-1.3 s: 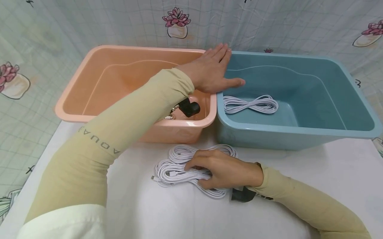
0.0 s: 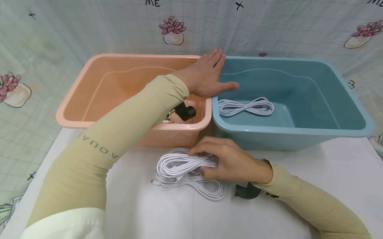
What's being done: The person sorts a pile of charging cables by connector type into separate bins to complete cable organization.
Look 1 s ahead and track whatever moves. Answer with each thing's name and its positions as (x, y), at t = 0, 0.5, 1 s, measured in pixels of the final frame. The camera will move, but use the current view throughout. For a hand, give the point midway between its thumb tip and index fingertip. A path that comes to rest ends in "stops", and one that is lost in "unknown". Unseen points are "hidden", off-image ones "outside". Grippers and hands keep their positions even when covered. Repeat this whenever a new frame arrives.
right hand: (195, 162) (196, 161) (203, 158)

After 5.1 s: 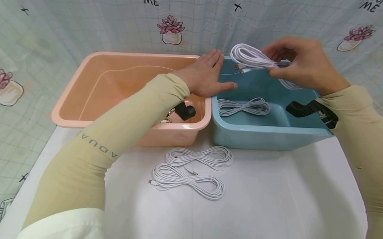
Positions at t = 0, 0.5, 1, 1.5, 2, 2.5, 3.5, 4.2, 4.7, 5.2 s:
coiled white charging cable: (266, 64) (264, 70) (263, 73) (248, 110) stops
right hand: (265, 61) (262, 67) (261, 71) (260, 68) (261, 67) (260, 68) (248, 81) (228, 117) (207, 151) (192, 168)

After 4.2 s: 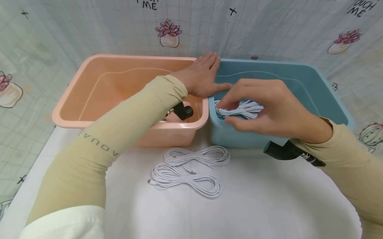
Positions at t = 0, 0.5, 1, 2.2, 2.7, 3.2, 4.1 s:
right hand: (224, 116) (204, 149) (191, 166) (179, 183) (182, 178) (181, 180) (180, 184)

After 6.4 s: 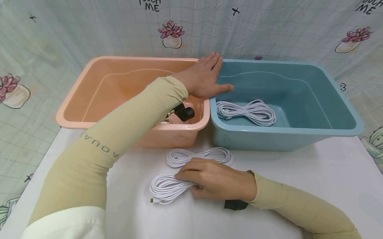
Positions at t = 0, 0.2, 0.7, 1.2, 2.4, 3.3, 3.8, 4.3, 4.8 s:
coiled white charging cable: (187, 184) (188, 182) (192, 178) (195, 175) (205, 159) (216, 143) (226, 113) (238, 88) (253, 68)
right hand: (182, 183) (184, 182) (189, 176) (192, 173) (206, 157) (219, 139) (232, 111) (245, 87) (256, 67)

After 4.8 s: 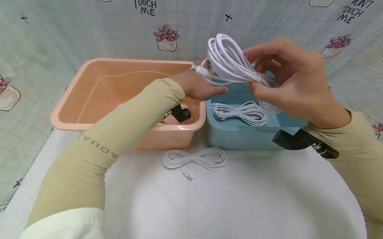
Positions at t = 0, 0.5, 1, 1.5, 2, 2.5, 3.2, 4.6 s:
coiled white charging cable: (246, 72) (255, 65) (259, 64) (262, 63) (262, 64) (262, 68) (259, 79) (240, 110)
right hand: (249, 71) (257, 64) (261, 64) (263, 61) (262, 61) (262, 66) (257, 76) (254, 75)

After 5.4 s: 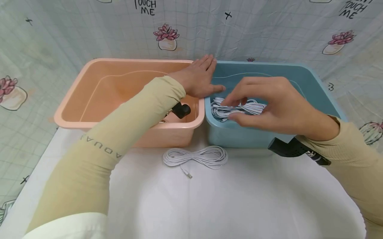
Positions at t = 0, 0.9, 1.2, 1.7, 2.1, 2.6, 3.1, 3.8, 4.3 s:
right hand: (228, 113) (195, 167) (190, 168) (188, 163) (186, 162) (186, 161) (187, 158) stops

